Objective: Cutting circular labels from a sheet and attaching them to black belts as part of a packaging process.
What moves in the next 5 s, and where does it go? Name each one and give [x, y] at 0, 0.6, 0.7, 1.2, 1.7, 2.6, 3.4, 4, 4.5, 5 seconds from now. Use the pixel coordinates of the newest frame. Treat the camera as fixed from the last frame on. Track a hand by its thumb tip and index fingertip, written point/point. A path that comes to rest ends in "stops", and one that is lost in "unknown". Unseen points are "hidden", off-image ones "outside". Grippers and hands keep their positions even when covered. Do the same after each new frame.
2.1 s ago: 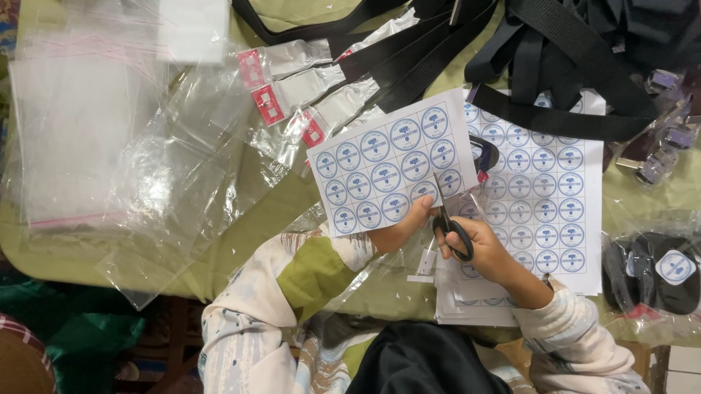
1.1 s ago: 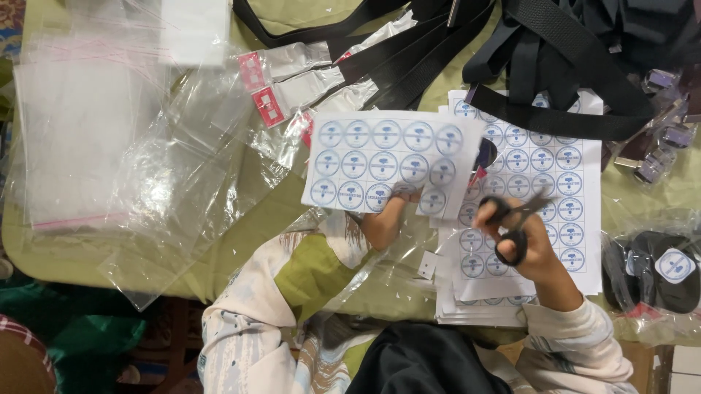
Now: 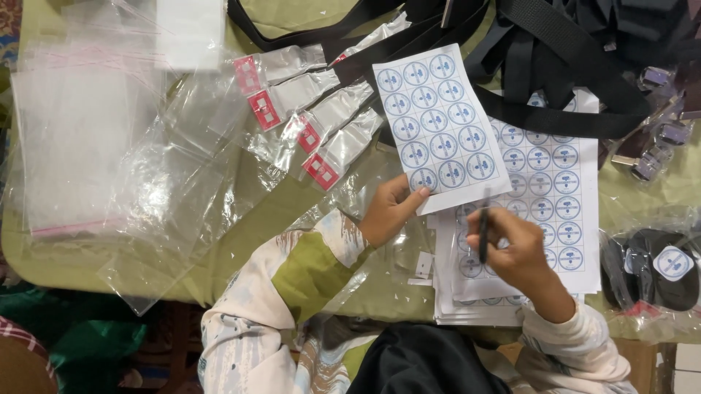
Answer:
black-handled scissors: [484, 225] [453, 232] [452, 232] [444, 231] [440, 232] [444, 231] [443, 229] [443, 230] [443, 230] [448, 228]
small sheet of blue circular labels: [440, 128] [436, 124] [434, 124] [430, 125] [429, 122] [436, 130] [439, 133] [438, 132] [438, 134] [446, 142]
left hand: [431, 185]/[435, 185] [423, 180]/[423, 174] [422, 180]/[422, 174] [421, 181]/[422, 181] [421, 180]/[423, 181] [429, 185]/[429, 184] [430, 186]/[430, 184] [430, 185]/[431, 184] [431, 187]/[431, 184] [438, 197]/[438, 195]
right hand: [463, 236]/[472, 221] [458, 240]/[442, 257] [454, 240]/[438, 254] [445, 241]/[429, 255] [437, 238]/[436, 259] [438, 237]/[439, 258] [438, 236]/[440, 262] [437, 236]/[436, 259] [438, 237]/[438, 257] [444, 235]/[435, 250]

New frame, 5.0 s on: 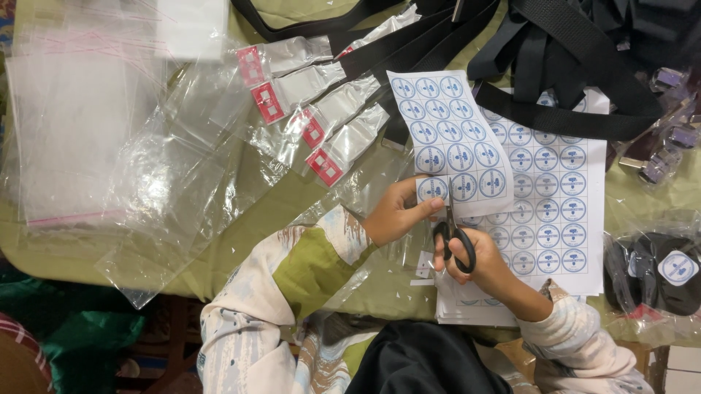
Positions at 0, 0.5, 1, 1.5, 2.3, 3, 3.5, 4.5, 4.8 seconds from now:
cut-out blue circular label: hidden hidden hidden hidden [429, 201] [427, 202] [429, 201] [423, 193] [422, 187]
left hand: [444, 196]/[444, 195] [446, 197]/[445, 195] [445, 194]/[445, 195] [446, 199]/[444, 199] [436, 203]/[425, 225] [434, 205]/[417, 228] [436, 206]/[419, 230] [425, 194]/[420, 210] [419, 183]/[424, 197]
right hand: [448, 235]/[438, 249] [449, 234]/[436, 247] [447, 234]/[438, 252] [452, 231]/[442, 248] [455, 244]/[442, 252] [445, 239]/[441, 251] [444, 239]/[441, 252] [444, 236]/[450, 258] [444, 235]/[449, 257]

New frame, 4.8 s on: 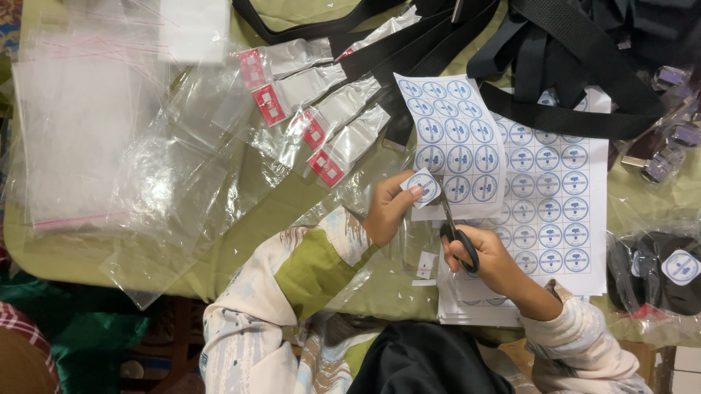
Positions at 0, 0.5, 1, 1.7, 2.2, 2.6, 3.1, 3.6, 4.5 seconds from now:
cut-out blue circular label: [422, 187] [429, 191] [429, 211] [428, 210] [423, 204] [420, 199] [422, 192] [423, 192] [427, 208]
left hand: [418, 184]/[424, 197] [425, 189]/[430, 199] [432, 206]/[427, 220] [431, 205]/[419, 220] [427, 197]/[425, 211] [420, 192]/[422, 204] [422, 186]/[420, 195] [423, 190]/[421, 186] [429, 197]/[426, 211]

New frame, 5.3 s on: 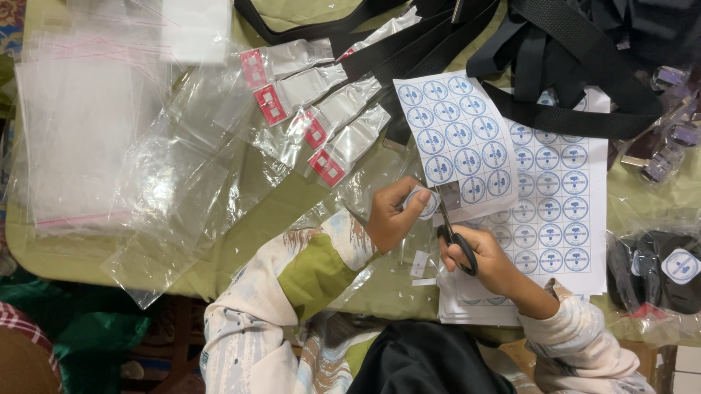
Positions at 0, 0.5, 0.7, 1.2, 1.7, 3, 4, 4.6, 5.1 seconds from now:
left hand: [424, 190]/[425, 204] [424, 189]/[425, 199] [428, 186]/[423, 188] [433, 193]/[426, 190] [436, 203]/[429, 198] [435, 196]/[427, 210] [432, 193]/[427, 208] [431, 191]/[427, 205] [429, 189]/[427, 201]
right hand: [440, 243]/[448, 262] [440, 242]/[445, 263] [441, 241]/[446, 263] [443, 238]/[447, 255] [446, 243]/[450, 257] [442, 246]/[436, 252] [440, 244]/[441, 255] stops

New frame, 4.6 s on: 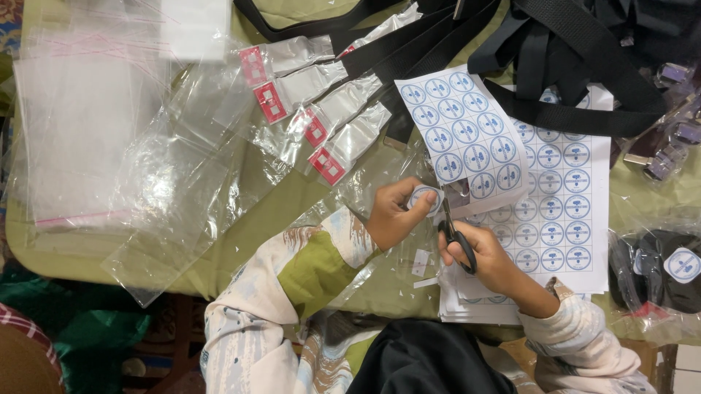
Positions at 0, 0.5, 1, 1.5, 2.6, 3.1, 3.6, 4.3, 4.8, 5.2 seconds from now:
black-handled scissors: [451, 230] [450, 228] [448, 228] [446, 227] [449, 232] [449, 232] [448, 231] [450, 232] [452, 234] [510, 219]
cut-out blue circular label: [425, 200] [423, 197] [419, 196] [415, 194] [419, 203] [418, 202] [417, 200] [424, 193] [423, 197] [417, 183]
left hand: [433, 190]/[428, 204] [430, 188]/[428, 199] [427, 186]/[424, 199] [421, 185]/[421, 197] [430, 195]/[424, 209] [429, 193]/[424, 209] [428, 192]/[423, 208] [431, 187]/[431, 198] [426, 187]/[429, 199] [410, 178]/[426, 179]
right hand: [443, 241]/[442, 255] [441, 236]/[445, 258] [441, 238]/[445, 260] [439, 242]/[444, 262] [441, 246]/[443, 257] [441, 247]/[444, 261] [440, 245]/[446, 263] [443, 245]/[443, 257] [440, 247]/[440, 253] [522, 243]/[526, 208]

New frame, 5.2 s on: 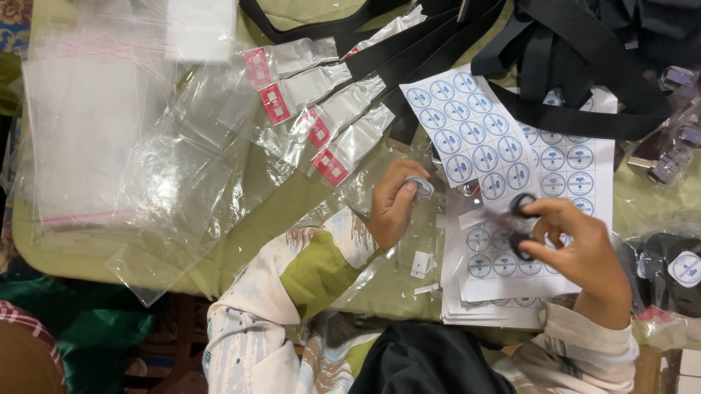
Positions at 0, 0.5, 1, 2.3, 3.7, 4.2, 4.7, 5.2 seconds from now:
black-handled scissors: [513, 222] [558, 178] stops
small sheet of blue circular labels: [473, 138] [479, 137] [610, 138] [616, 143] stops
cut-out blue circular label: [419, 186] [430, 188] [441, 185] [462, 290] [679, 160] [538, 205] [538, 210] [538, 214]
clear bag with coiled black belt: hidden hidden [466, 160] [474, 158] [465, 169] [462, 161] [464, 186] [425, 128]
left hand: [412, 181]/[428, 182] [422, 187]/[438, 188] [437, 189]/[435, 174] [462, 156]/[460, 123] [409, 194]/[439, 144] [413, 174]/[439, 144] [418, 191]/[448, 165] [373, 171]/[358, 139]
right hand: [524, 247]/[529, 211] [523, 192]/[540, 160] [645, 194]/[641, 178] [470, 304]/[465, 292] [677, 175]/outside [557, 233]/[541, 216] [502, 250]/[470, 218] [567, 216]/[550, 207]

